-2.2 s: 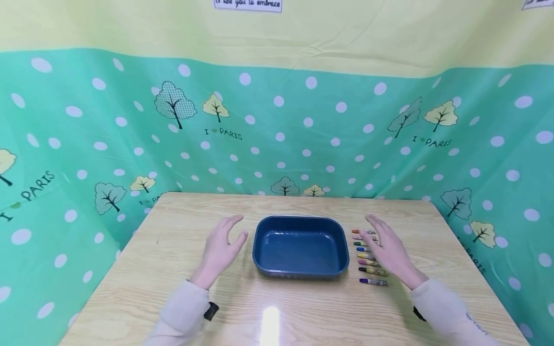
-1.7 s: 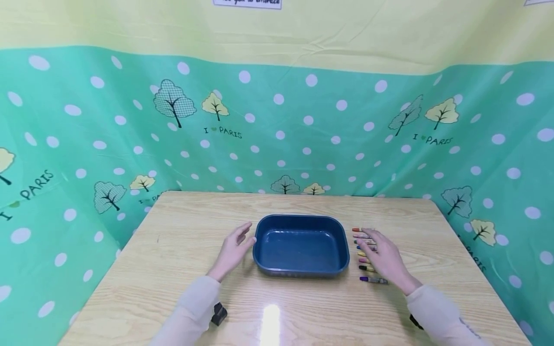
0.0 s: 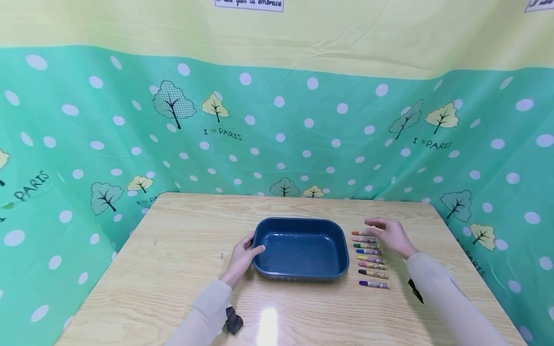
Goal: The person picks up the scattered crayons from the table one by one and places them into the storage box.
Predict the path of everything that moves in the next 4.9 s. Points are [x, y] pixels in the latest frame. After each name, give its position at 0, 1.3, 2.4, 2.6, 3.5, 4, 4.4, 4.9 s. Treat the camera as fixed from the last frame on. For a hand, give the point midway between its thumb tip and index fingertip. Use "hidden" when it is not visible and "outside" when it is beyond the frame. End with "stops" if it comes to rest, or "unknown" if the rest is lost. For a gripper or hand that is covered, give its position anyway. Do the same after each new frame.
orange crayon: [363, 234] [362, 231] [347, 221] [344, 221] [312, 231] [306, 238] [306, 241] [306, 235]
right hand: [365, 227] [359, 232] [344, 221] [338, 222] [308, 232] [299, 239] stops

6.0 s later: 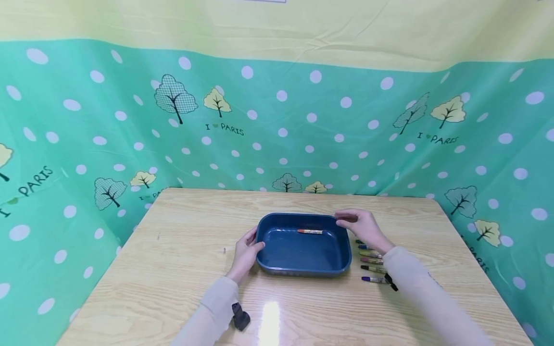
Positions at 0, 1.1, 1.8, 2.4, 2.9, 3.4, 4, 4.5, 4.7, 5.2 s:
pale pink crayon: [367, 236] [367, 236] [366, 236] [368, 233] [367, 222] [355, 220] [331, 223] [317, 225] [313, 227] [308, 230]
right hand: [334, 218] [365, 230] [364, 235] [365, 232] [363, 221] [350, 218] [329, 222] [314, 226] [310, 227] [303, 231]

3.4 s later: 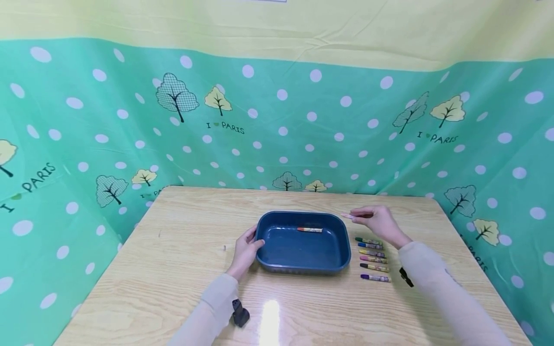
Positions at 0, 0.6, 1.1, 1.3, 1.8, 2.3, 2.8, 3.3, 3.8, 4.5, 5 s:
pale pink crayon: [354, 218] [331, 221] [316, 223] [312, 225] [307, 228] stops
right hand: [350, 217] [328, 221] [314, 224] [309, 225] [303, 229] [299, 235] [301, 233] [301, 231] [301, 226] [324, 220] [346, 223]

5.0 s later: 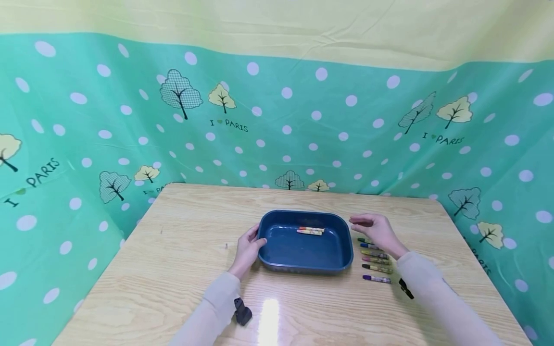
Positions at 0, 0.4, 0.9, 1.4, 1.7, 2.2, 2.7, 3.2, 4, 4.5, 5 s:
green crayon: [368, 241] [368, 241] [368, 241] [369, 240] [369, 240] [369, 234] [357, 224] [340, 221] [315, 228] [310, 230] [308, 233]
right hand: [349, 224] [363, 230] [369, 238] [366, 240] [366, 240] [367, 233] [355, 223] [336, 220] [311, 229] [305, 232] [304, 234]

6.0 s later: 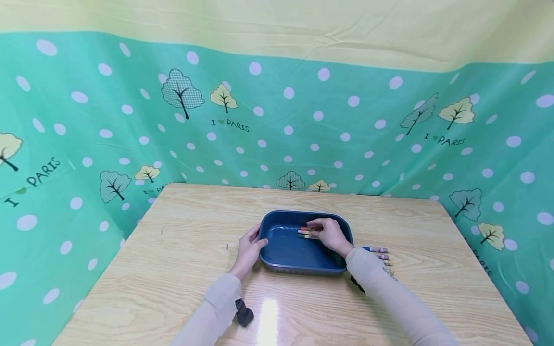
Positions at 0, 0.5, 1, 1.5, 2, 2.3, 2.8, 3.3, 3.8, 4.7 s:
blue crayon: [375, 249] [375, 249] [375, 249] [375, 249] [375, 249] [375, 249] [375, 249] [374, 250] [373, 248] [370, 232]
right hand: [305, 231] [305, 228] [312, 229] [340, 223] [358, 227] [365, 234] [371, 243] [371, 246] [368, 248] [368, 232]

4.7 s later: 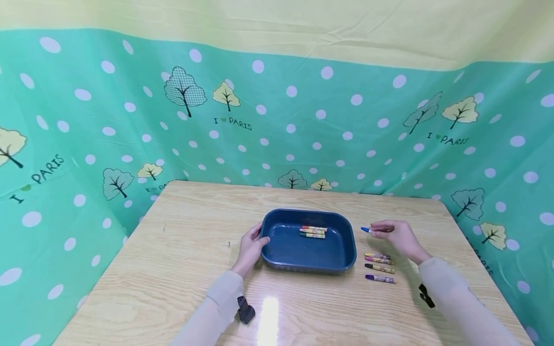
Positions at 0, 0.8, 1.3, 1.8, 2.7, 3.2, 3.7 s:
blue crayon: [372, 231] [346, 221] [328, 226] [316, 229] [311, 234] stops
right hand: [370, 231] [342, 220] [324, 225] [311, 228] [302, 234] [304, 232] [306, 228]

